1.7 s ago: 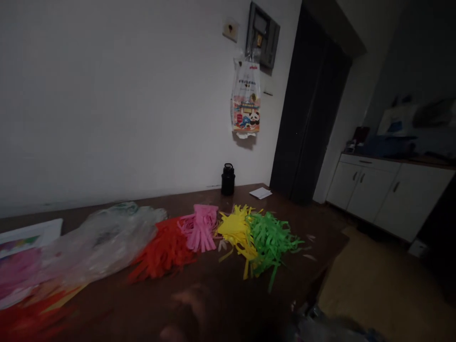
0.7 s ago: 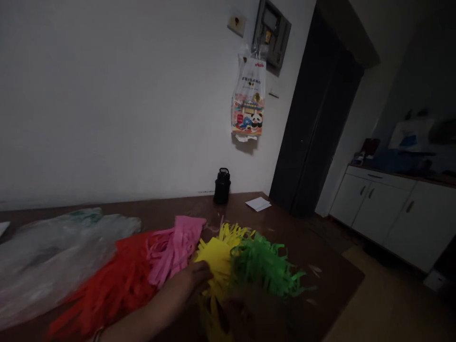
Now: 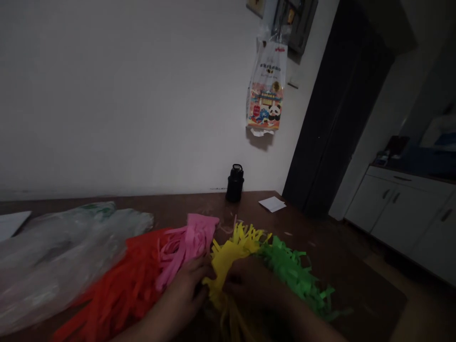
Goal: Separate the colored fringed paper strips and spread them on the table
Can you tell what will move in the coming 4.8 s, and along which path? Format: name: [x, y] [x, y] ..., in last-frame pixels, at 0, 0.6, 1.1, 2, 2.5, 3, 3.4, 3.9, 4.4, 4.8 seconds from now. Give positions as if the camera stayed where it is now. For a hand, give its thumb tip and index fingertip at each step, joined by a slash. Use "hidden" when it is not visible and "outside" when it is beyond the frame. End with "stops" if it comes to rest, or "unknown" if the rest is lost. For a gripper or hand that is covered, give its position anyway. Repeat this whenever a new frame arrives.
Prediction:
left hand: [199, 289]/[216, 282] [212, 279]/[217, 287] [214, 276]/[217, 286] [214, 275]/[218, 286] [213, 278]/[217, 286] [213, 277]/[215, 289] [213, 279]/[216, 288] [214, 278]/[215, 288] [212, 270]/[218, 274] [216, 274]/[216, 282]
right hand: [226, 291]/[224, 291] [218, 288]/[225, 289] [220, 285]/[224, 286] [229, 280]/[225, 288] [224, 282]/[224, 289] [228, 284]/[228, 290] [227, 283]/[232, 293] [226, 286]/[230, 291] [229, 284]/[229, 288] [236, 267]/[235, 269]

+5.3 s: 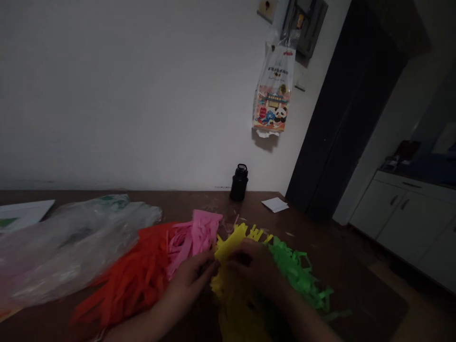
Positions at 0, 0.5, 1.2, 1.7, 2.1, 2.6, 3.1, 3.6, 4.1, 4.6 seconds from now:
stack of yellow fringed paper: [232, 261] [232, 269] stops
left hand: [220, 263]/[220, 268] [219, 265]/[220, 272] [221, 265]/[219, 275] [221, 264]/[220, 274] [220, 265]/[220, 274] [219, 263]/[211, 271] [224, 266]/[216, 285] [223, 265]/[219, 282] stops
right hand: [229, 266]/[228, 262] [222, 273]/[222, 265] [224, 267]/[223, 267] [224, 267]/[221, 266] [227, 271]/[229, 271] [235, 266]/[236, 268] [231, 263]/[232, 271] [235, 262]/[234, 269] [227, 274]/[233, 272] [231, 269]/[230, 272]

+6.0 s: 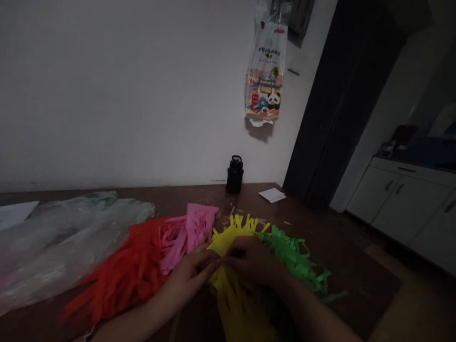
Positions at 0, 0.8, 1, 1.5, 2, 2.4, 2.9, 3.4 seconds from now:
stack of yellow fringed paper: [225, 264] [226, 263] [225, 264] [226, 263] [226, 266] [227, 266] [232, 270] [235, 264]
single yellow fringed paper sheet: hidden hidden hidden hidden hidden hidden [232, 245] [276, 208]
left hand: [221, 259]/[219, 271] [220, 257]/[214, 273] [219, 257]/[215, 271] [217, 261]/[210, 277] [217, 261]/[216, 275] [216, 273]/[217, 285] [213, 272]/[216, 278] [213, 264]/[211, 274]
right hand: [224, 262]/[227, 263] [226, 260]/[226, 262] [227, 259]/[226, 262] [236, 249]/[234, 253] [220, 266]/[219, 254] [225, 253]/[221, 250] [246, 228]/[241, 239] [300, 198]/[291, 197]

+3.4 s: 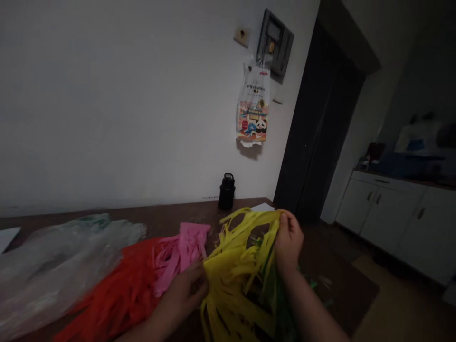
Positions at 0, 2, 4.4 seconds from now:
stack of yellow fringed paper: [228, 280] [230, 300] [230, 300]
single yellow fringed paper sheet: [264, 223] outside outside
right hand: [283, 213]/[277, 213] outside unknown

